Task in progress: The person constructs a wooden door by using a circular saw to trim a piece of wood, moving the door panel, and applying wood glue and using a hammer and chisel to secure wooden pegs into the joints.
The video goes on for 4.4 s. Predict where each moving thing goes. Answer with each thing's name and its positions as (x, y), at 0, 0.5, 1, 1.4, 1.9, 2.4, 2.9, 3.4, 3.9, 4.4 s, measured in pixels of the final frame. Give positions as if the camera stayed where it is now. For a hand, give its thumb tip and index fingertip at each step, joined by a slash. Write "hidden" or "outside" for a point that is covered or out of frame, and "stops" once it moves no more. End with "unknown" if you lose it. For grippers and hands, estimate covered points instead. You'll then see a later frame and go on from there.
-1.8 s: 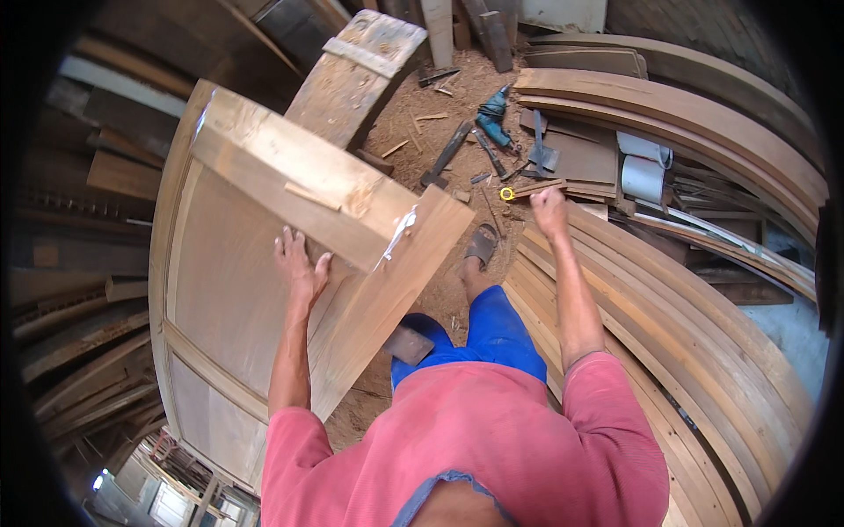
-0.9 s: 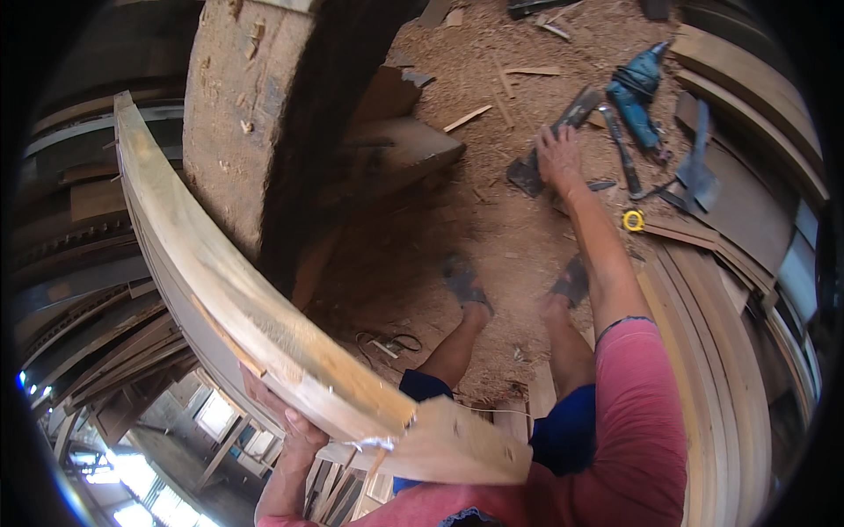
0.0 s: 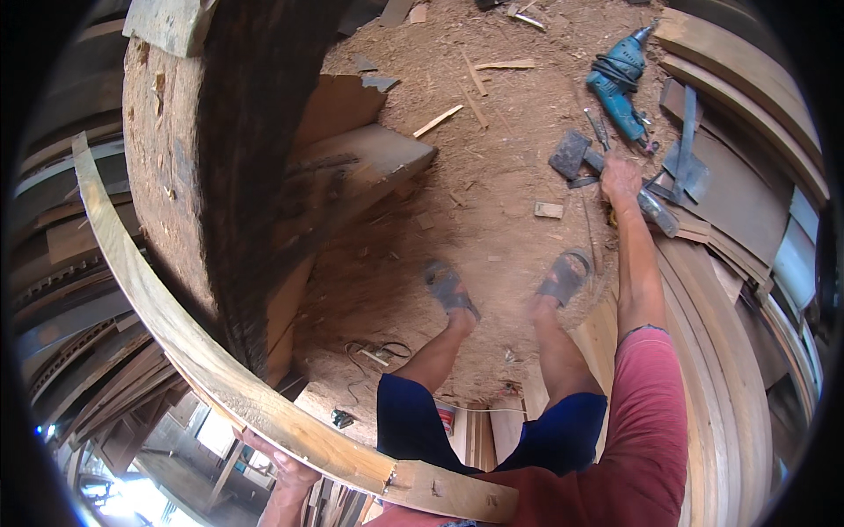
dark square-headed mallet: (593, 163) (571, 234) (588, 447) outside outside outside (522, 506) (531, 506) (499, 471) outside
wide chisel with dark handle: (640, 198) (562, 288) outside outside outside outside outside outside outside outside
left hand: (323, 454)/(285, 422) (294, 437)/(254, 399) (361, 452)/(327, 434) outside outside (478, 510)/(485, 513) (472, 503)/(480, 508) (466, 498)/(472, 503) (419, 476)/(435, 478) (501, 512)/(515, 516)
right hand: (610, 169)/(610, 164) (568, 257)/(576, 252) (566, 454)/(568, 443) outside outside outside (512, 525)/(515, 518) (508, 526)/(511, 516) (470, 506)/(486, 494) outside

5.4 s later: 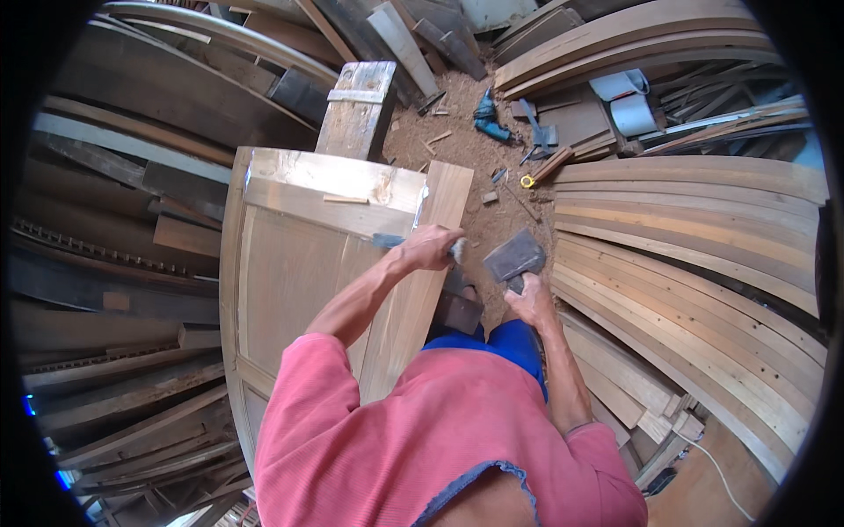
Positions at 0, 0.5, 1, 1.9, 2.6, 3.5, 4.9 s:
dark square-headed mallet: (524, 277) (541, 277) (457, 208) (344, 181) (304, 163) (294, 148) (288, 200)
wide chisel with dark handle: (418, 245) (397, 246) (319, 214) (262, 155) (263, 154) (252, 178) (250, 206)
left hand: (448, 251)/(460, 232) (437, 238)/(432, 207) (348, 199)/(346, 194) (288, 151)/(283, 140) (289, 152)/(285, 143) (277, 173)/(273, 162) (275, 204)/(270, 193)
right hand: (514, 285)/(521, 275) (526, 280)/(532, 276) (451, 220)/(461, 218) (346, 189)/(353, 186) (297, 165)/(301, 174) (294, 151)/(300, 151) (292, 205)/(301, 207)

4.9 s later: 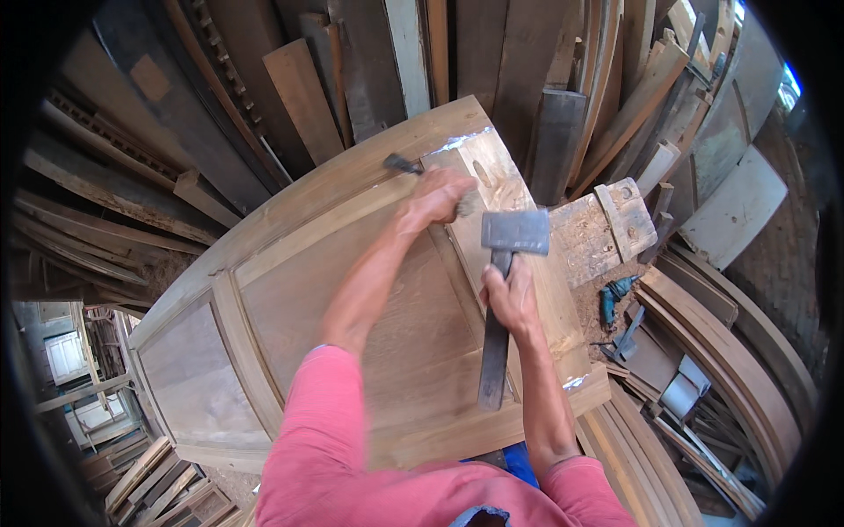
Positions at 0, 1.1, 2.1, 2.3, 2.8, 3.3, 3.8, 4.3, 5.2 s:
dark square-headed mallet: (502, 270) (451, 378) stops
wide chisel with dark handle: (430, 179) (343, 311) (342, 319) stops
thin pale wooden stick: hidden (547, 325) (503, 365) (498, 331) (514, 377) (512, 390) (487, 297) (468, 263) (435, 170)
left hand: (453, 209)/(464, 198) (371, 308)/(372, 280) (414, 379)/(393, 361) (417, 380)/(396, 361) (420, 380)/(399, 361) (420, 382)/(400, 362) (421, 383)/(401, 363) (423, 386)/(403, 366) (429, 391)/(408, 369)
right hand: (492, 269)/(495, 280) (543, 352)/(550, 350) (513, 391)/(519, 361) (507, 361)/(510, 328) (520, 404)/(530, 370) (523, 410)/(533, 381) (502, 315)/(504, 283) (478, 281)/(485, 252) (446, 188)/(451, 170)

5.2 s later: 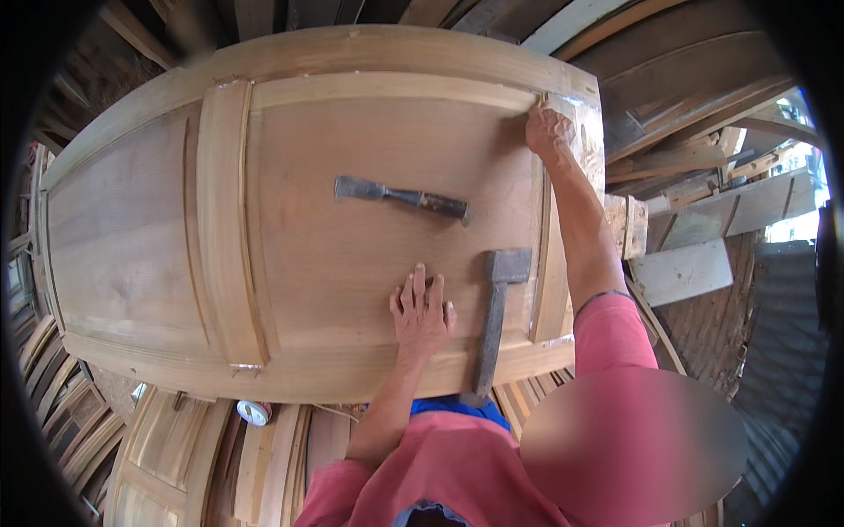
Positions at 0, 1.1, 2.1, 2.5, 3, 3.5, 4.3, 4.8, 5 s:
thin pale wooden stick: (543, 104) (548, 179) (529, 332) (554, 338) (568, 324) (478, 318) (295, 352) (283, 357) (279, 357)
left hand: (450, 309)/(440, 279) (446, 302)/(437, 274) (446, 297)/(437, 268) (512, 331)/(525, 307) (519, 351)/(520, 334) (340, 360)/(320, 343) (231, 361)/(231, 346) (233, 360)/(236, 349) (225, 356)/(219, 344)
right hand: (543, 123)/(548, 112) (545, 196)/(546, 197) (535, 348)/(530, 340) (551, 355)/(543, 354) (567, 341)/(558, 334) (486, 339)/(486, 323) (307, 363)/(307, 349) (293, 362)/(295, 355) (287, 362)/(288, 352)

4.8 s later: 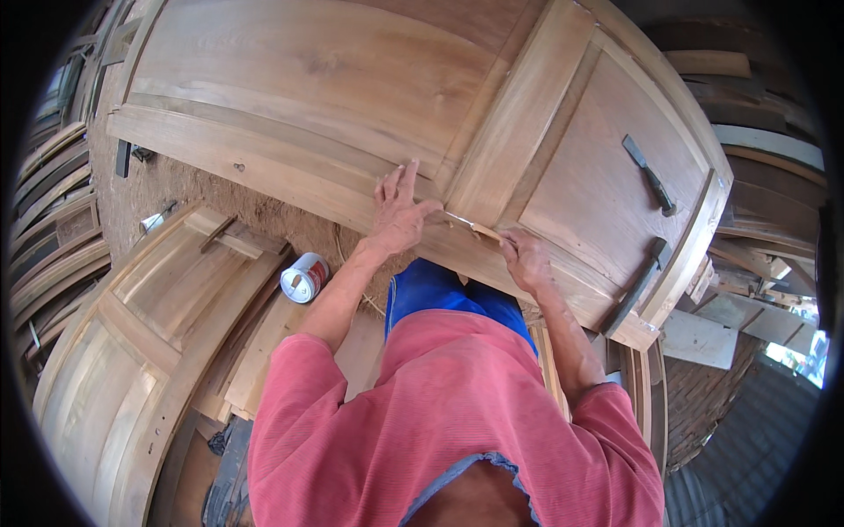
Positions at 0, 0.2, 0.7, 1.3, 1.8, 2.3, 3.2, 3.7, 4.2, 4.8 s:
thin pale wooden stick: (489, 233) (492, 231) (463, 219) (473, 222) (462, 216) (512, 200) (524, 201) (515, 198) (518, 192) (491, 184)
left hand: (418, 212)/(434, 203) (416, 203)/(420, 188) (414, 198)/(414, 178) unknown
right hand: (505, 242)/(503, 236) (505, 239)/(503, 231) (479, 228)/(477, 219) (492, 229)/(491, 223) (481, 217)/(480, 210) (522, 211)/(521, 209) (536, 213)/(534, 211) (528, 210)/(526, 208) (529, 207)/(527, 204) (513, 199)/(511, 197)

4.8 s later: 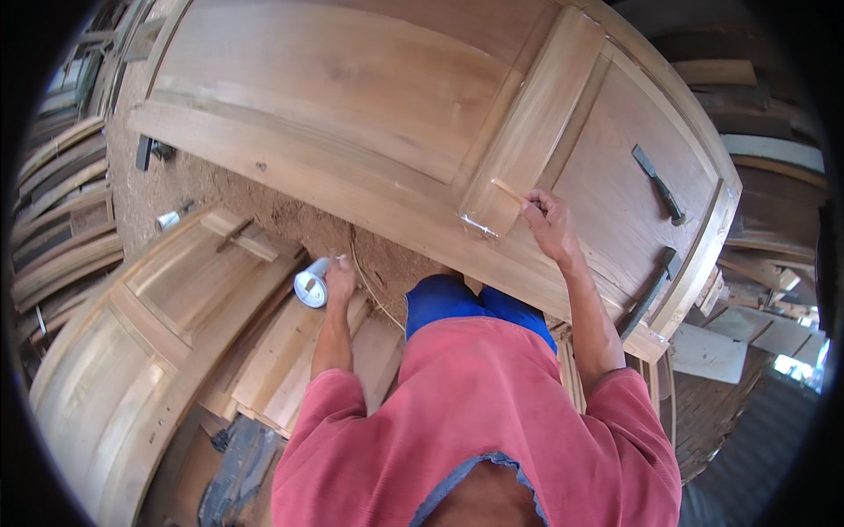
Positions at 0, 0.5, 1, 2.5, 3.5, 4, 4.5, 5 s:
thin pale wooden stick: (510, 192) (514, 200) (531, 205) (599, 286) (599, 286) (599, 286) (599, 286) (599, 275)
left hand: (361, 259)/(347, 249) (351, 237)/(341, 233) (314, 230)/(334, 216) (639, 265)/(627, 240) (578, 160)/(564, 134) (592, 171)/(581, 145) (607, 184)/(603, 156) (563, 105)/(549, 76)
right hand: (531, 208)/(529, 207) (527, 212)/(525, 203) (542, 221)/(543, 212) (656, 293)/(647, 292) (663, 306)/(659, 304) (667, 301)/(667, 294) (692, 299)/(695, 289) (592, 285)/(597, 285)

